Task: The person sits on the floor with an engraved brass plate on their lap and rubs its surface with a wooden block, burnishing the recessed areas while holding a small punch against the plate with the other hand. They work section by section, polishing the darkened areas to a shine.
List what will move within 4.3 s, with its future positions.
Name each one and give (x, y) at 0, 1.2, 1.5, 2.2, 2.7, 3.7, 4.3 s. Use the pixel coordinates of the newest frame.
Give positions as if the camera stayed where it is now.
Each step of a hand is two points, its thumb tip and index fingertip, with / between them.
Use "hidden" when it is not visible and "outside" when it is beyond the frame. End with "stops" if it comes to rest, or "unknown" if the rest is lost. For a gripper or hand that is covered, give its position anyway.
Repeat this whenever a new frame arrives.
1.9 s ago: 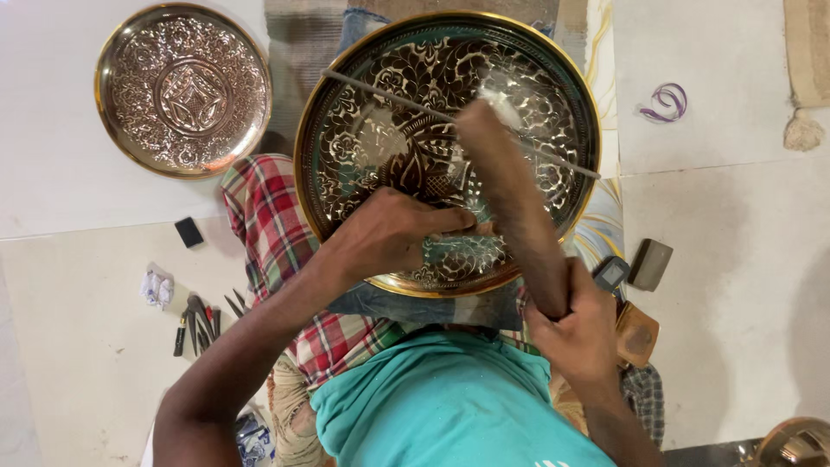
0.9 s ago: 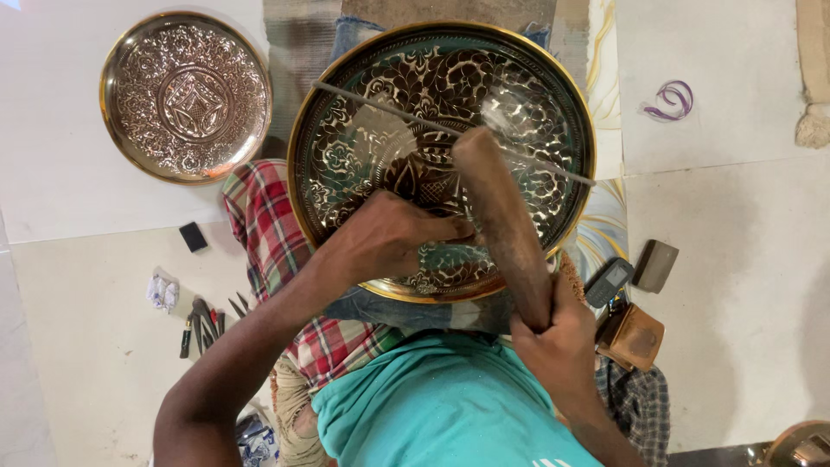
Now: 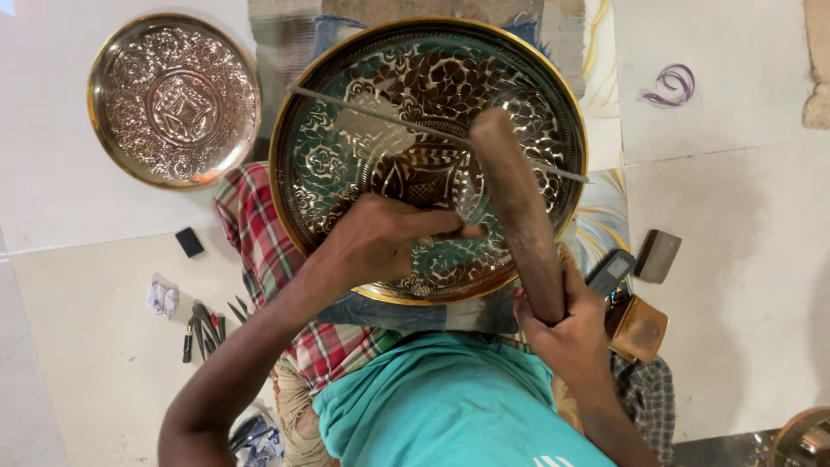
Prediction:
wooden mallet stick: (519, 214) (618, 170) (577, 212) (407, 151) (390, 156) (406, 211) (413, 216)
small metal punch: (456, 233) (335, 275) (416, 241) (421, 252) (420, 250) (415, 257) (414, 257)
left hand: (409, 247)/(467, 222) (368, 276)/(362, 261) (404, 254)/(423, 229) (408, 257)/(421, 251) (405, 259)/(423, 249) (399, 264)/(423, 244) (396, 262)/(420, 241)
right hand: (522, 300)/(532, 276) (534, 267)/(554, 256) (531, 307)/(548, 283) (513, 275)/(521, 232) (523, 275)/(525, 224) stops

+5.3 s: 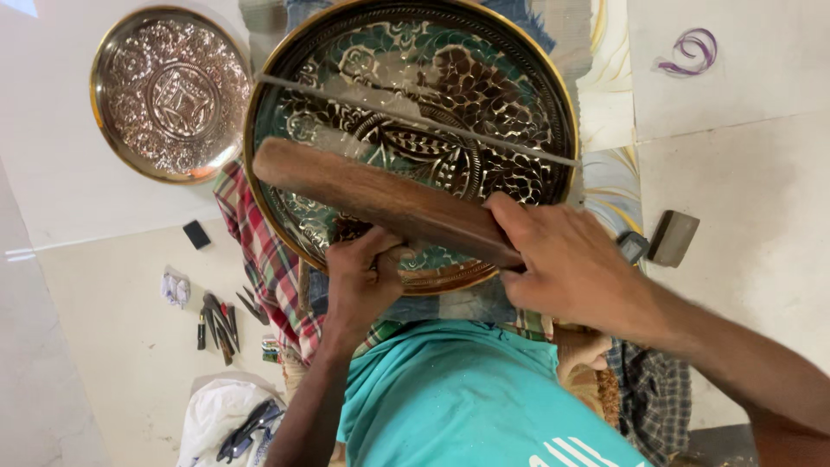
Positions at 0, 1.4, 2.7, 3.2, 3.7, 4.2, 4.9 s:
wooden mallet stick: (386, 204) (527, 264) (552, 280) (584, 307) (500, 270) (532, 291) (520, 280)
small metal punch: (399, 246) (464, 265) (461, 274) (462, 276) (455, 270) (464, 272) (462, 265)
left hand: (391, 243)/(410, 233) (410, 255)/(478, 258) (410, 260)/(477, 274) (415, 260)/(474, 269) (423, 267)/(477, 274) (412, 262)/(476, 269) (425, 260)/(474, 262)
right hand: (508, 269)/(504, 220) (503, 320)/(523, 307) (501, 321)/(520, 307) (502, 320)/(520, 297) (499, 319)/(523, 294) (499, 324)/(517, 302) (502, 320)/(517, 306)

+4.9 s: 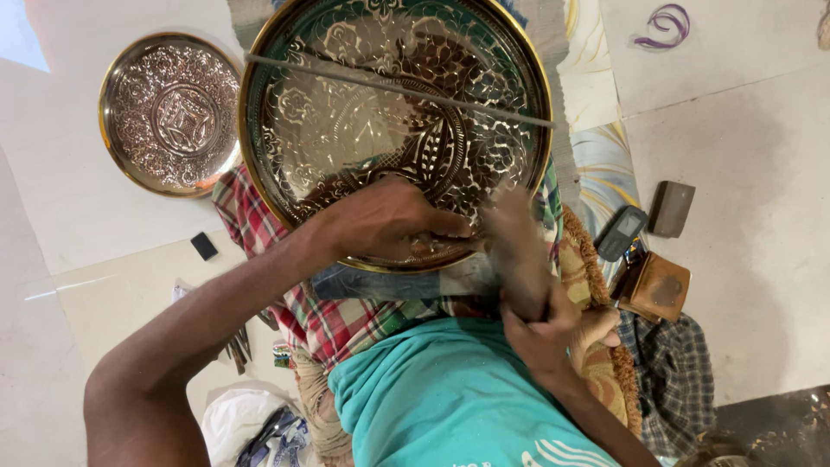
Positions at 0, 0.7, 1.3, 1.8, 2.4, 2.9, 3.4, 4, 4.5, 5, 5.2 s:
wooden mallet stick: (519, 254) (661, 265) (531, 245) (498, 237) (502, 248) (531, 251) (546, 198) (455, 122) (419, 176) (427, 155) (435, 156)
small metal punch: (459, 240) (460, 238) (464, 237) (457, 238) (457, 240) (463, 246) (420, 200) (424, 203) (415, 212) (426, 207) (427, 206)
left hand: (423, 239)/(470, 236) (422, 246)/(469, 226) (430, 249)/(473, 228) (435, 246)/(476, 228) (427, 246)/(473, 233) (412, 238)/(474, 235) (389, 211)/(425, 183) (388, 216)/(419, 187) (395, 216)/(428, 190) (395, 220)/(427, 192) (399, 224)/(429, 192)
right hand: (505, 296)/(518, 281) (517, 291)/(535, 287) (509, 297)/(523, 278) (514, 284)/(526, 273) (510, 285)/(517, 271) (511, 274)/(519, 264) (502, 286)/(519, 261) (509, 252)/(521, 200) (511, 247)/(521, 192) (512, 245)/(521, 195) (515, 241)/(522, 196)

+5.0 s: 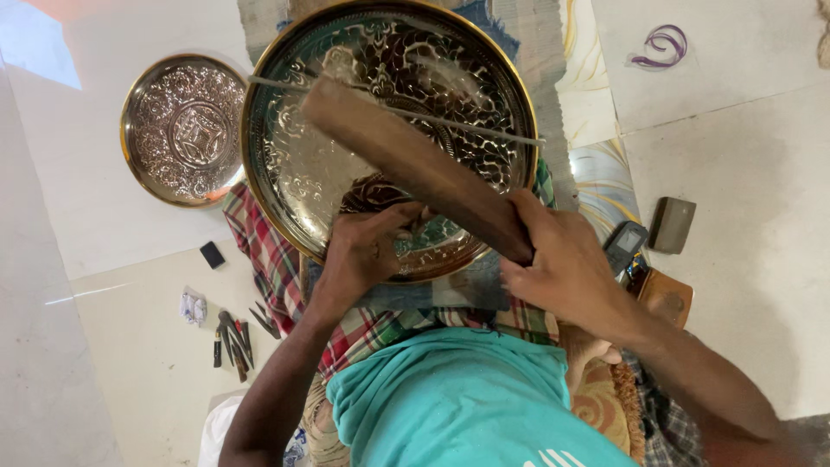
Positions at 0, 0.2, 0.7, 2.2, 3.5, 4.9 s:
wooden mallet stick: (420, 170) (428, 170) (467, 146) (442, 187) (443, 201) (474, 210)
small metal punch: (420, 219) (421, 218) (425, 218) (423, 220) (416, 227) (436, 233)
left hand: (391, 232)/(421, 205) (394, 235)/(422, 205) (388, 242)/(421, 206) (404, 244)/(423, 199) (399, 245)/(433, 209) (399, 245)/(439, 222)
right hand: (502, 258)/(511, 208) (505, 254)/(512, 210) (499, 265)/(512, 226) (511, 271)/(522, 233) (503, 272)/(510, 238) (502, 293)/(512, 266)

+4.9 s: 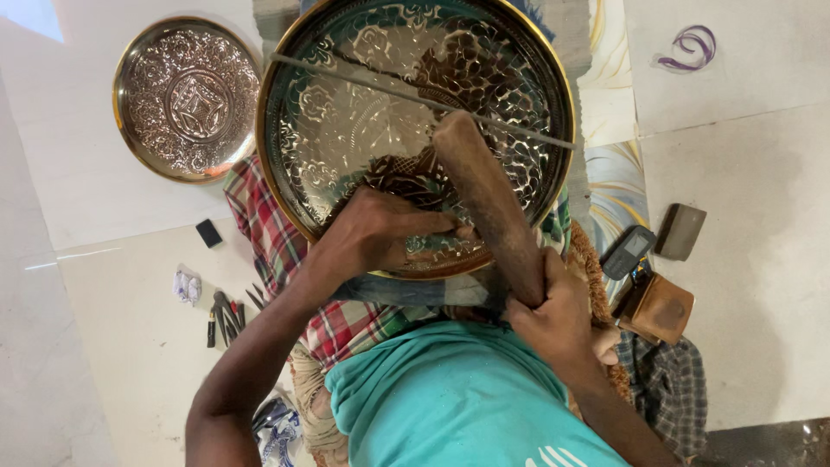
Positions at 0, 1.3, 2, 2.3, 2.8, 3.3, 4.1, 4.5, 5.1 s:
wooden mallet stick: (490, 208) (545, 242) (525, 216) (598, 232) (590, 237) (522, 208) (590, 252) (550, 215) (547, 222)
small metal punch: (454, 232) (470, 232) (470, 233) (472, 239) (471, 239) (467, 242) (475, 251) (476, 247) (459, 189)
left hand: (414, 242)/(458, 222) (420, 230)/(474, 221) (420, 225)/(481, 227) (418, 229)/(481, 229) (416, 232)/(483, 234) (417, 233)/(480, 236) (433, 229)/(492, 244) (427, 231)/(488, 242) (422, 203)/(456, 180)
right hand: (513, 295)/(525, 268) (491, 314)/(516, 291) (504, 295)/(525, 274) (506, 295)/(525, 282) (500, 299)/(527, 273) (505, 290)/(526, 274) (502, 306)/(525, 288) (506, 296)/(530, 278) (499, 303)/(518, 277)

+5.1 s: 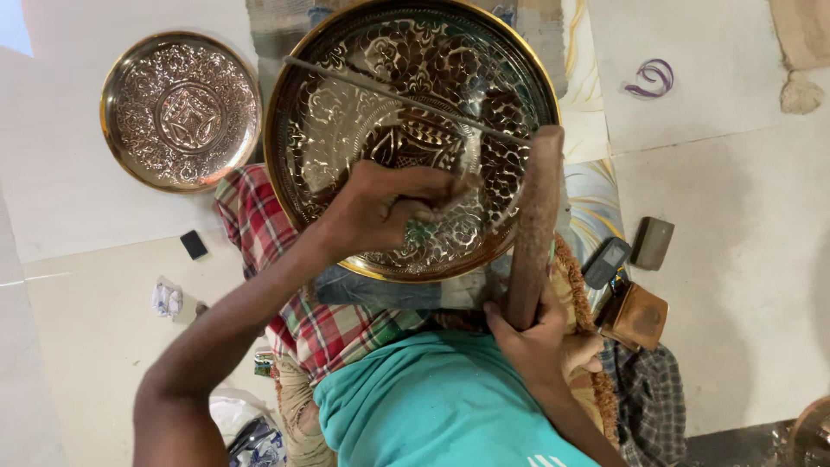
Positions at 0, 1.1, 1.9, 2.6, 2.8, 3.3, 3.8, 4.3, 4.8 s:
wooden mallet stick: (536, 228) (677, 116) (635, 181) (658, 252) (610, 227) (446, 201) (413, 198) (392, 158) (365, 167)
small metal punch: (456, 192) (257, 261) (323, 314) (321, 261) (371, 239) (384, 227) (392, 233) stops
large dark engraved brass plate: (412, 139) (428, 137) (429, 141) (423, 136) stops
left hand: (420, 206)/(454, 183) (282, 269)/(259, 253) (370, 282)/(324, 304) (345, 264)/(315, 252) (390, 252)/(372, 218) (387, 256)/(386, 222) (386, 250)/(390, 230) (378, 256)/(389, 223) (383, 260)/(391, 223)
right hand: (491, 307)/(509, 280) (545, 208)/(574, 190) (514, 244)/(530, 234) (498, 279)/(521, 263) (491, 278)/(507, 265) (493, 265)/(502, 241) (500, 251)/(484, 202) (485, 223)/(483, 195) (487, 218)/(483, 176)

